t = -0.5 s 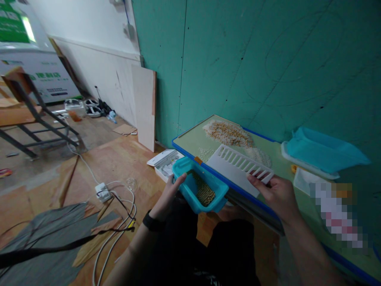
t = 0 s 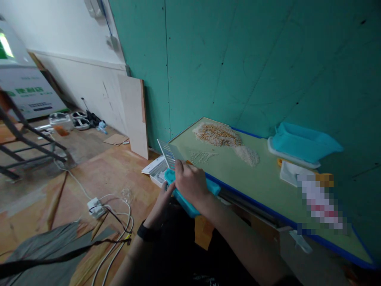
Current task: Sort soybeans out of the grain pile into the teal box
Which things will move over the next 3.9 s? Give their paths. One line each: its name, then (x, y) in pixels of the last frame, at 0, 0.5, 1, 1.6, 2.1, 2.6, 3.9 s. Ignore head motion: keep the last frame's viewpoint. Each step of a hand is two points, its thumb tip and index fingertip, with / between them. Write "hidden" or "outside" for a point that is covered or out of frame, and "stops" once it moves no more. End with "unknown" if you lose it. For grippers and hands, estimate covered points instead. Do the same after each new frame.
teal plastic box: (192, 203) (192, 197) (193, 191) (194, 191) (195, 191) hidden (188, 187)
white slotted plastic scraper: (169, 156) (184, 154) (199, 159) (219, 164) (242, 158) (226, 150) (227, 152)
right hand: (181, 168)/(176, 164) (193, 166)/(189, 162) (212, 172)/(205, 168) (239, 178)/(227, 170) (251, 168)/(248, 165) (232, 156)/(232, 160) (233, 158)/(235, 164)

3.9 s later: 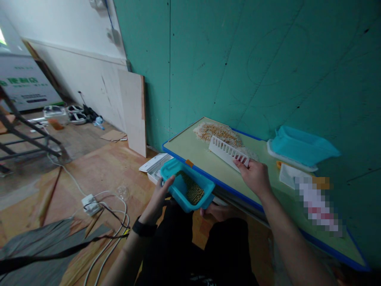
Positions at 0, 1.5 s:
white slotted plastic scraper: (229, 153) (217, 169)
right hand: (235, 159)/(236, 166) (225, 176)/(221, 179)

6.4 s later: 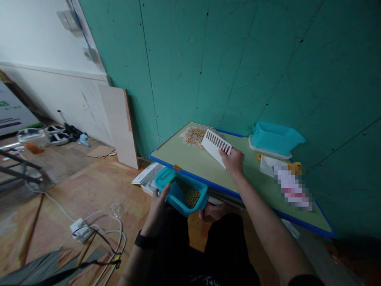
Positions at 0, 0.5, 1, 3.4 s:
white slotted plastic scraper: (216, 148) (215, 146) (209, 141) (195, 141)
right hand: (220, 150)/(221, 155) (220, 150)/(221, 153) (213, 144)/(214, 144) (200, 144)/(203, 147)

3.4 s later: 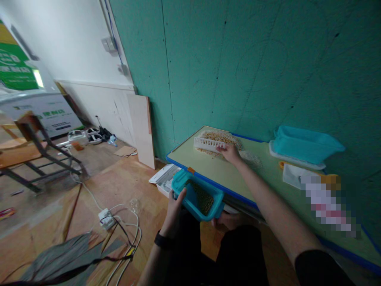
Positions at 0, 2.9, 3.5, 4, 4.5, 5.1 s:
white slotted plastic scraper: (210, 145) (242, 163) (244, 164) (239, 166) (234, 167) (224, 169)
right hand: (215, 148)/(217, 151) (250, 168)/(252, 172) (251, 171)/(253, 175) (246, 170)/(247, 173) (241, 172)/(242, 175) (230, 172)/(232, 176)

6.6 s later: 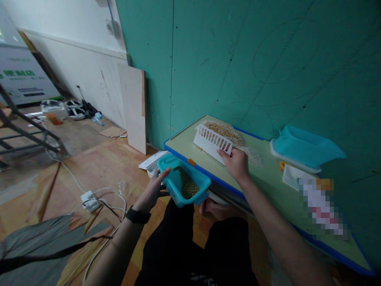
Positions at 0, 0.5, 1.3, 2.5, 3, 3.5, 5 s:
teal plastic box: (185, 181) (185, 181) (184, 182) (181, 178) (197, 189) stops
white slotted plastic scraper: (213, 143) (213, 143) (208, 145) (202, 160) (233, 148) (230, 149) (228, 154)
left hand: (172, 167)/(171, 168) (171, 167)/(170, 168) (170, 167)/(170, 168) (169, 165)/(168, 167) (184, 175)/(181, 174) stops
right hand: (217, 150)/(220, 156) (218, 149)/(220, 154) (213, 151)/(215, 155) (210, 166)/(209, 168) (238, 153)/(239, 153) (235, 153)/(237, 153) (235, 159)/(236, 159)

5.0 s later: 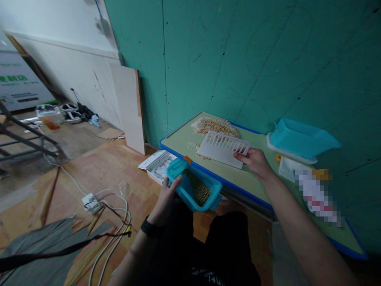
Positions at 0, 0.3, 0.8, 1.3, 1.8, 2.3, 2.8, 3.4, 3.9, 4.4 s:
teal plastic box: (195, 187) (195, 187) (195, 187) (195, 186) (194, 185) (186, 181) (186, 181) (189, 183) (197, 190) (199, 192)
white slotted plastic scraper: (223, 149) (224, 151) (229, 155) (230, 163) (228, 162) (217, 156) (213, 160) (231, 149) stops
left hand: (181, 174)/(177, 173) (181, 175)/(178, 173) (182, 174)/(178, 173) (180, 173)/(178, 172) (179, 172)/(177, 170) (172, 169)/(171, 170) (172, 169)/(171, 169) (175, 171)/(174, 171) (183, 175)/(180, 174) (185, 178)/(180, 176)
right hand: (230, 154)/(231, 154) (230, 155)/(231, 155) (236, 160)/(236, 160) (235, 168)/(237, 170) (233, 169)/(234, 172) (223, 162)/(223, 165) (219, 166)/(220, 169) (235, 156)/(237, 159) (239, 151)/(243, 152) (238, 154)/(241, 156)

